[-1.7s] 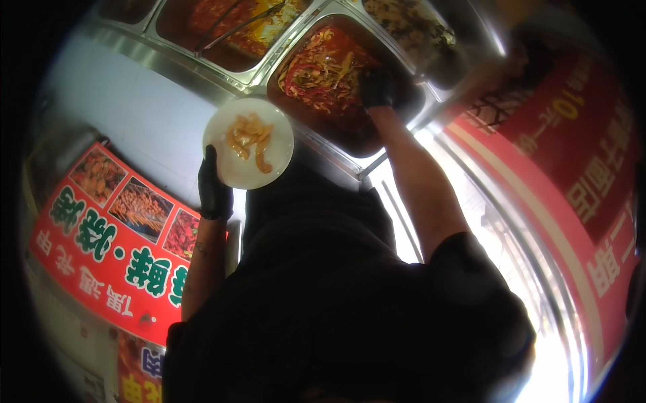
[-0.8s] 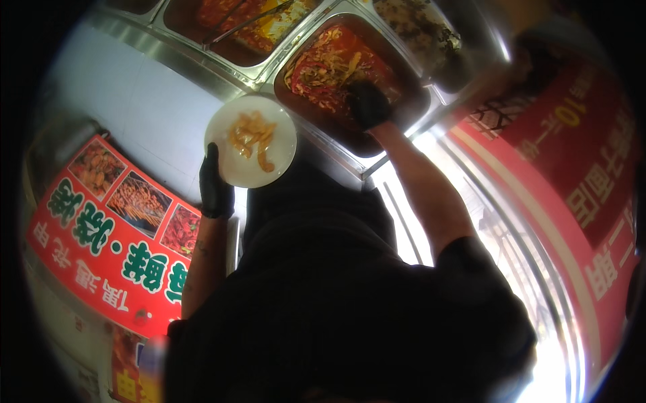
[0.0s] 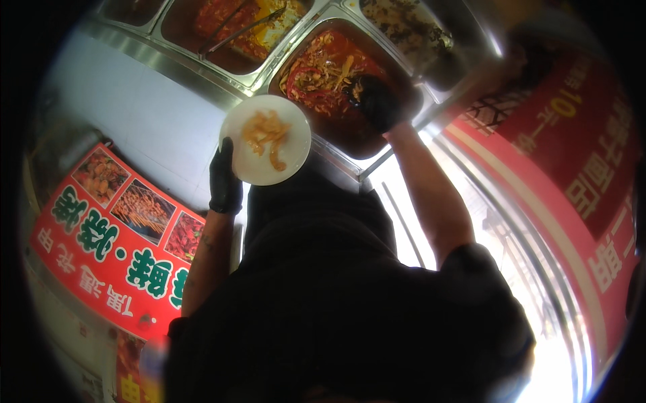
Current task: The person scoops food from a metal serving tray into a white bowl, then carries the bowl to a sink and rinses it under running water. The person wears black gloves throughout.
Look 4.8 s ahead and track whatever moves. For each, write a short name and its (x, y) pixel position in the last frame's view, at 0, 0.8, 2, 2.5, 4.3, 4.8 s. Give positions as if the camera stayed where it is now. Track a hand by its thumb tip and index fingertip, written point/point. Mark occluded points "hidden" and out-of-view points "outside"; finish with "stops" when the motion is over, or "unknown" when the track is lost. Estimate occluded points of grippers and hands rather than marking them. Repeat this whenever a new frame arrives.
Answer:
shallow white bowl: (265, 140) (247, 137) (249, 144) (251, 145) (246, 141) (243, 144)
left hand: (224, 140)/(242, 128) (207, 141)/(224, 129) (210, 148)/(227, 134) (210, 148)/(228, 135) (208, 148)/(223, 133) (204, 151)/(220, 137)
right hand: (358, 87)/(352, 76) (345, 92)/(341, 82) (318, 106)/(312, 101) (311, 104)/(311, 100) (327, 96)/(321, 85) (311, 76)/(307, 71)

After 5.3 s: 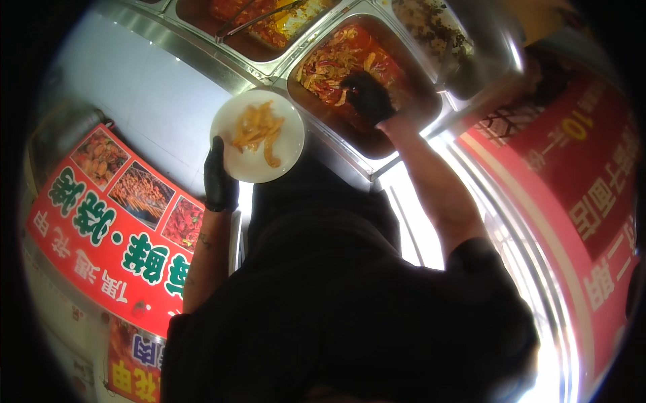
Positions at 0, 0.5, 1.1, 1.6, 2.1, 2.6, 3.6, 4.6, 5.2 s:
shallow white bowl: (257, 136) (261, 135) (286, 116) (256, 132) (260, 132) (254, 138) (253, 138) (258, 142) (260, 143)
left hand: (216, 140)/(233, 125) (221, 137)/(237, 123) (242, 116)/(262, 106) (214, 136)/(232, 122) (219, 136)/(236, 121) (213, 144)/(228, 129) (214, 144)/(228, 130) (216, 145)/(234, 132) (218, 144)/(237, 132)
right hand: (351, 90)/(345, 84) (354, 92)/(354, 90) (286, 155)/(270, 129) (317, 84)/(304, 75) (373, 110)/(368, 100) (331, 73)/(328, 70) (331, 101)/(330, 98) (355, 120)/(355, 119) (361, 100)/(362, 91)

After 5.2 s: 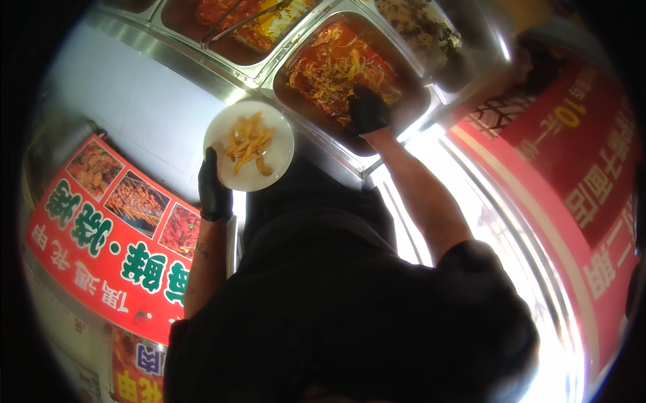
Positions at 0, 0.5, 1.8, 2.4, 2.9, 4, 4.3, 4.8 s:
shallow white bowl: (249, 146) (251, 143) (271, 121) (257, 132) (255, 134) (252, 137) stops
left hand: (208, 150)/(226, 137) (211, 147)/(227, 133) (229, 119)/(247, 108) (215, 134)/(233, 121) (213, 137)/(230, 124) (210, 142)/(228, 128) stops
right hand: (349, 99)/(351, 89) (347, 93)/(349, 90) (315, 106)/(314, 83) (320, 113)/(317, 103) (309, 87)/(312, 72) (346, 112)/(338, 106) (327, 84)/(326, 71) (351, 101)/(347, 96)

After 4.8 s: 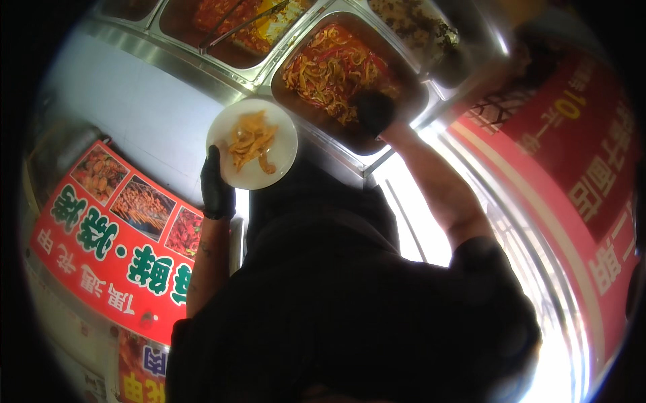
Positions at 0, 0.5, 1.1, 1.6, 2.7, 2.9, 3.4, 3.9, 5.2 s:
right hand: (350, 101)/(347, 96) (336, 89)/(340, 83) (353, 81)/(354, 77) (344, 79)/(341, 70) (341, 85)/(331, 72) (350, 79)/(345, 68) (318, 102)/(311, 96) (316, 95)/(314, 89) (344, 102)/(340, 98)

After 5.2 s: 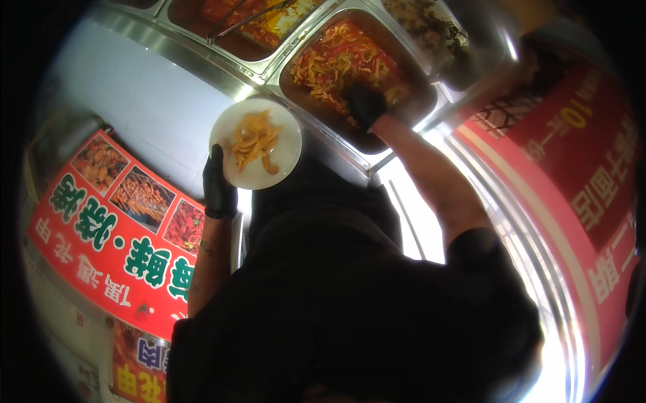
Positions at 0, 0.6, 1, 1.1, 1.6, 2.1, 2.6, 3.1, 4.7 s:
shallow white bowl: (255, 144) (257, 144) (256, 144) (257, 144) (257, 144) (260, 143) (278, 128) (292, 105) (253, 138)
left hand: (215, 148)/(231, 134) (217, 147)/(232, 135) (215, 147)/(231, 134) (215, 149)/(232, 134) (216, 148)/(232, 133) (219, 146)/(236, 131) (236, 125)/(254, 116) (249, 105)/(264, 95) (211, 142)/(229, 128)
right hand: (350, 100)/(347, 95) (343, 107)/(345, 104) (353, 108)/(353, 107) (354, 107)/(354, 104) (348, 71)/(345, 65) (356, 63)/(348, 56) (358, 68)/(350, 58) (296, 113)/(280, 101) (362, 76)/(358, 71)

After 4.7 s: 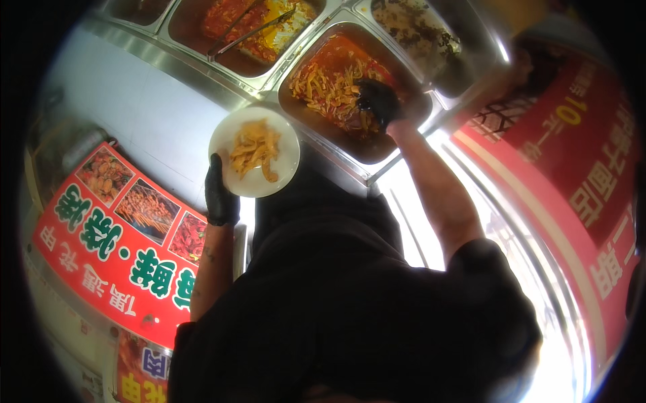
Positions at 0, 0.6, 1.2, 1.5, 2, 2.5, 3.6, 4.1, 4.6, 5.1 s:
shallow white bowl: (254, 152) (274, 137) (266, 133) (258, 143) (257, 145) (254, 147) stops
left hand: (213, 156)/(231, 143) (235, 138)/(250, 128) (226, 135)/(240, 122) (217, 147)/(234, 133) (216, 149)/(235, 134) (213, 152)/(232, 138) stops
right hand: (358, 88)/(354, 82) (352, 87)/(351, 77) (355, 92)/(351, 88) (323, 90)/(325, 74) (340, 83)/(333, 74) (345, 72)/(342, 65) (330, 115)/(323, 106) (361, 85)/(349, 73) (367, 98)/(360, 88) (330, 119)/(318, 111)

